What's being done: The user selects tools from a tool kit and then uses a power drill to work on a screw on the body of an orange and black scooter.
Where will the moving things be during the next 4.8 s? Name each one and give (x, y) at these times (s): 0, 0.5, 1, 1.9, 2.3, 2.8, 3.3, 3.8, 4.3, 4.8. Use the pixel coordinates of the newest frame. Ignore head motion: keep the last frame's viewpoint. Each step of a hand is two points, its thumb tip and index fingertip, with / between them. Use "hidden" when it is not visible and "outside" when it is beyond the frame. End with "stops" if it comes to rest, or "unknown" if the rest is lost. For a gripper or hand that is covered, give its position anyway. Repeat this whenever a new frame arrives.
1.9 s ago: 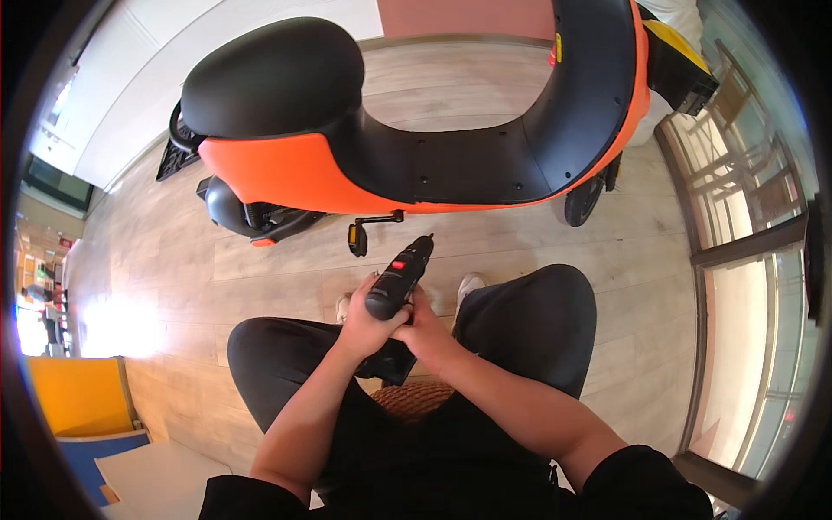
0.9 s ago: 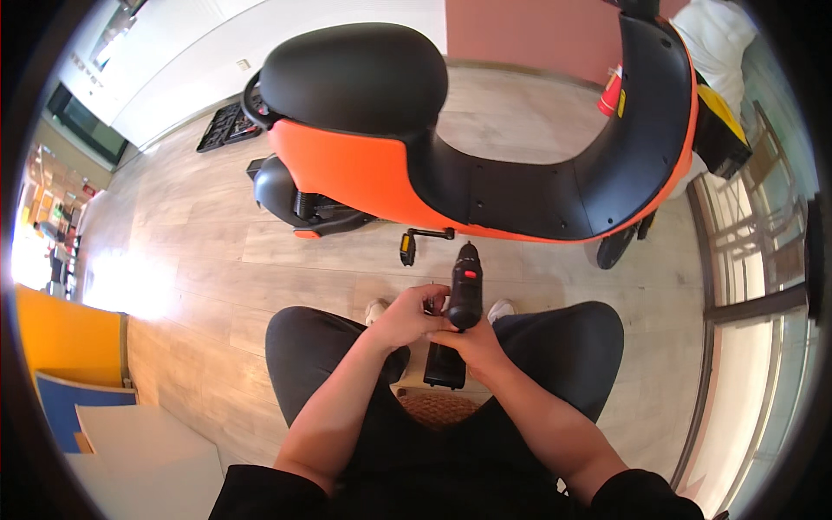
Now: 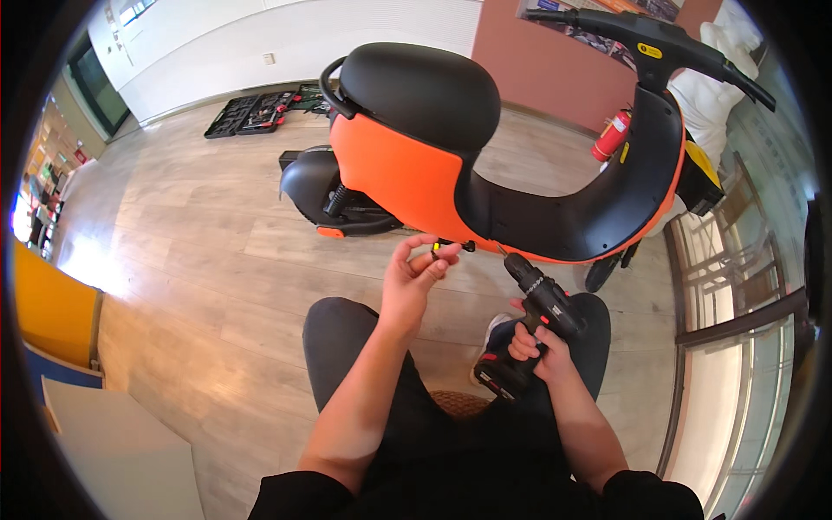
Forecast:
black cordless power drill: (546, 303) (555, 304) (559, 305) (506, 338) (504, 343) (504, 322) (499, 322) (497, 324) (509, 326) (518, 308)
small metal socket bit: (438, 256) (426, 259) (446, 283) (498, 324) (506, 341) (449, 285) (432, 294) (433, 301) (469, 295) (472, 260)
left hand: (442, 260)/(434, 239) (438, 262)/(436, 253) (442, 272)/(442, 267) (503, 332)/(499, 317) (513, 353)/(511, 333) (454, 297)/(454, 287) (432, 297)/(431, 294) (431, 302)/(431, 296) (473, 305)/(474, 291) (404, 296)/(401, 262)
right hand: (541, 328)/(514, 301) (543, 319)/(527, 295) (545, 314)/(529, 297) (525, 334)/(484, 357) (525, 340)/(486, 364) (505, 340)/(475, 340) (496, 353)/(472, 343) (496, 353)/(472, 345) (513, 352)/(491, 354) (500, 331)/(491, 322)

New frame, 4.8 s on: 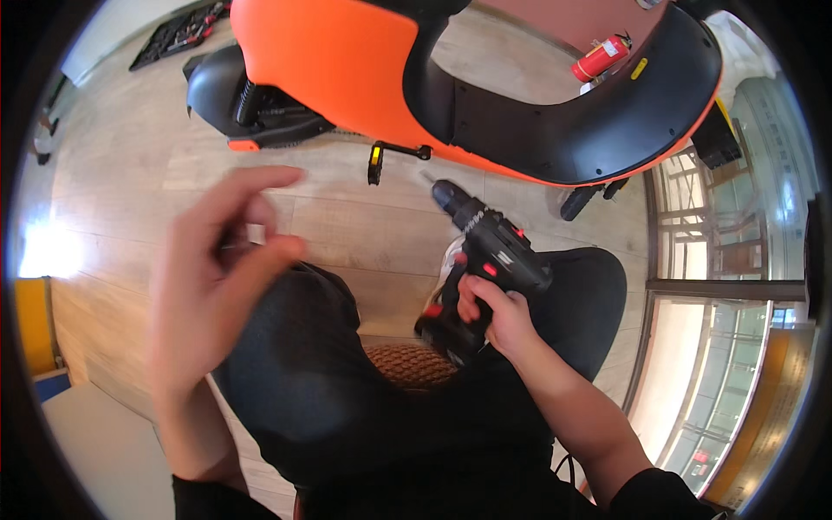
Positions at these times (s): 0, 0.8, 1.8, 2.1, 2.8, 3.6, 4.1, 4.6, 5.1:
black cordless power drill: (494, 250) (432, 218) (434, 216) (433, 219) (430, 217) (429, 216) (417, 243) (430, 295) (498, 330)
small metal socket bit: (426, 177) (425, 165) (427, 161) (429, 163) (429, 160) (428, 160) (417, 189) (368, 213) (475, 377)
left hand: (306, 256)/(297, 191) (186, 217)/(212, 217) (174, 215)/(201, 234) (176, 221)/(196, 222) (154, 213)/(201, 202) (175, 216)/(212, 216) (212, 202)/(230, 205) (249, 225)/(247, 220) (475, 396)/(479, 340)
right hand: (467, 282)/(454, 267) (442, 239)/(449, 213) (450, 236)/(449, 208) (441, 239)/(445, 210) (425, 239)/(435, 215) (425, 239)/(438, 215) (424, 263)/(433, 236) (414, 322)/(419, 302) (489, 381)/(455, 382)

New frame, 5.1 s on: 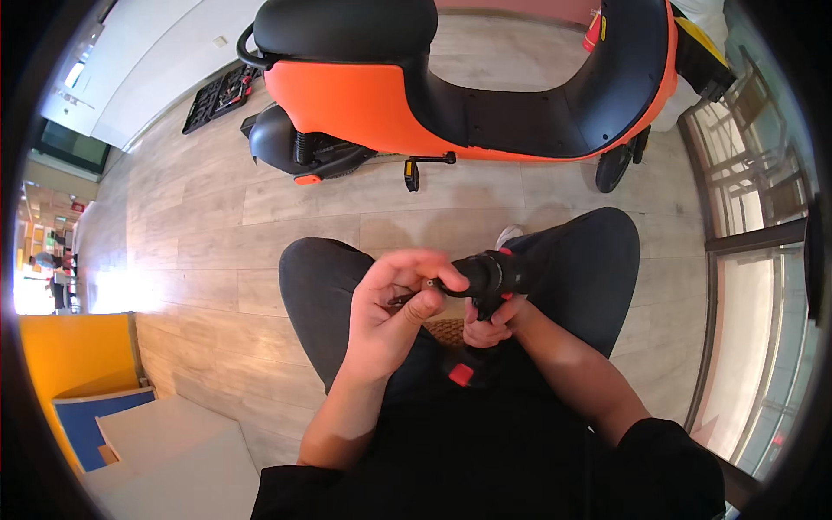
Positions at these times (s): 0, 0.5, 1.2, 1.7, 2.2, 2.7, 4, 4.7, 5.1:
black cordless power drill: (498, 278) (495, 284) (372, 214) (166, 358) hidden hidden (172, 260) (315, 169) (318, 165)
small metal socket bit: (433, 283) (476, 308) (281, 216) hidden hidden hidden hidden hidden (452, 169)
left hand: (430, 294)/(436, 260) (473, 309)/(459, 268) (284, 224)/(283, 211) (110, 384)/(126, 387) unknown
right hand: (497, 323)/(465, 322) (511, 324)/(487, 337) (401, 251)/(364, 274) (160, 391)/(167, 421) unknown

